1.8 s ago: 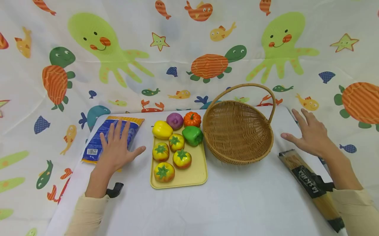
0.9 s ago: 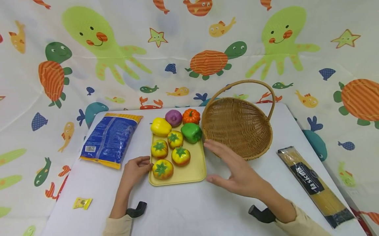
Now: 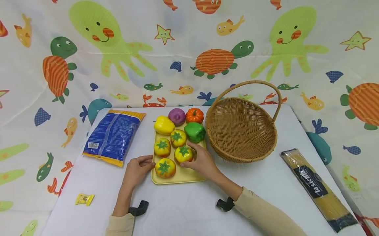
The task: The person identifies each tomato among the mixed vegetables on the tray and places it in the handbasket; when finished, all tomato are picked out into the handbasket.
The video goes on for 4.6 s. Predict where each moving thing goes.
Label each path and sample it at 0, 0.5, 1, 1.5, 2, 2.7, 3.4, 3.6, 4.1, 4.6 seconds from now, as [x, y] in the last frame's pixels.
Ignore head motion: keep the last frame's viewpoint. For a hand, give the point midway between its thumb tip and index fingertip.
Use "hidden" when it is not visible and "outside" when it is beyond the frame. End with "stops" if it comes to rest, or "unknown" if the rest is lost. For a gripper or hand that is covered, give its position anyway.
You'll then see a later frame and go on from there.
yellow-red tomato: [184, 155] [184, 155] [184, 155] [185, 156] [208, 149] [228, 126] [225, 122] [224, 124] stops
right hand: [181, 153] [180, 155] [179, 155] [182, 157] [205, 150] [226, 125] [222, 122] [221, 124] stops

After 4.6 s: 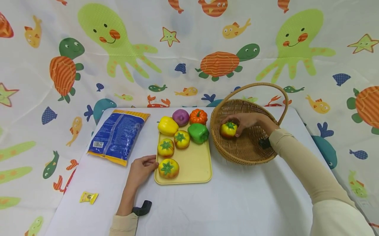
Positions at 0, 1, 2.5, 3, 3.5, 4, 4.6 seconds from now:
yellow-red tomato: [168, 168] [168, 168] [167, 169] [167, 169] [167, 169] [172, 163] [204, 146]
right hand: [226, 130] [225, 120] [162, 170] [163, 169] [163, 169] [168, 164] [200, 148]

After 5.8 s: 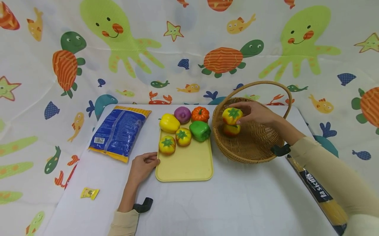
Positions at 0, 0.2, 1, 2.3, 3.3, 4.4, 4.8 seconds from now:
yellow-red tomato: [232, 116] [229, 120] [225, 134] [228, 139] [245, 139] stops
right hand: [230, 114] [227, 119] [223, 133] [225, 135] [227, 120] [168, 143] [165, 142]

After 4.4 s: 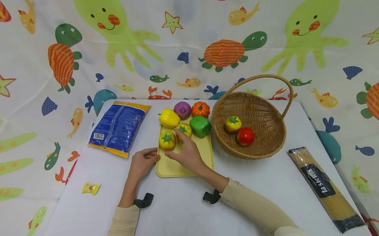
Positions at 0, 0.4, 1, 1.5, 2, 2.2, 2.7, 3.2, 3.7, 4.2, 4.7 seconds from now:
yellow-red tomato: [168, 140] [167, 141] [167, 140] [166, 140] [165, 141] [165, 142] [164, 142] [191, 136] [230, 120] [238, 125] [237, 126]
right hand: [167, 141] [164, 139] [162, 139] [160, 140] [160, 139] [160, 140] [159, 140] [187, 135] [227, 120] [234, 124] [233, 126]

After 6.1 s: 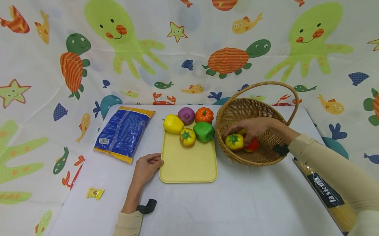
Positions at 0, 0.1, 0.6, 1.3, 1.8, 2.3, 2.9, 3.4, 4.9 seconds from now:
yellow-red tomato: [188, 138] [188, 138] [188, 138] [188, 138] [188, 138] [188, 138] [187, 137] [185, 136] [179, 144]
right hand: [232, 141] [232, 140] [234, 135] [224, 127] [193, 140] [183, 137] [181, 136] [179, 134] [172, 145]

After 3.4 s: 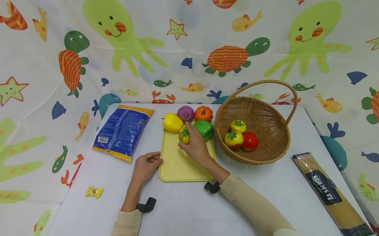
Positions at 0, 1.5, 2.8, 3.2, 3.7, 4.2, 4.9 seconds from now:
yellow-red tomato: [185, 135] [178, 143] [233, 133] [248, 122] [246, 116] [238, 116] [230, 122]
right hand: [179, 133] [172, 144] [230, 132] [246, 121] [244, 116] [234, 114] [226, 120]

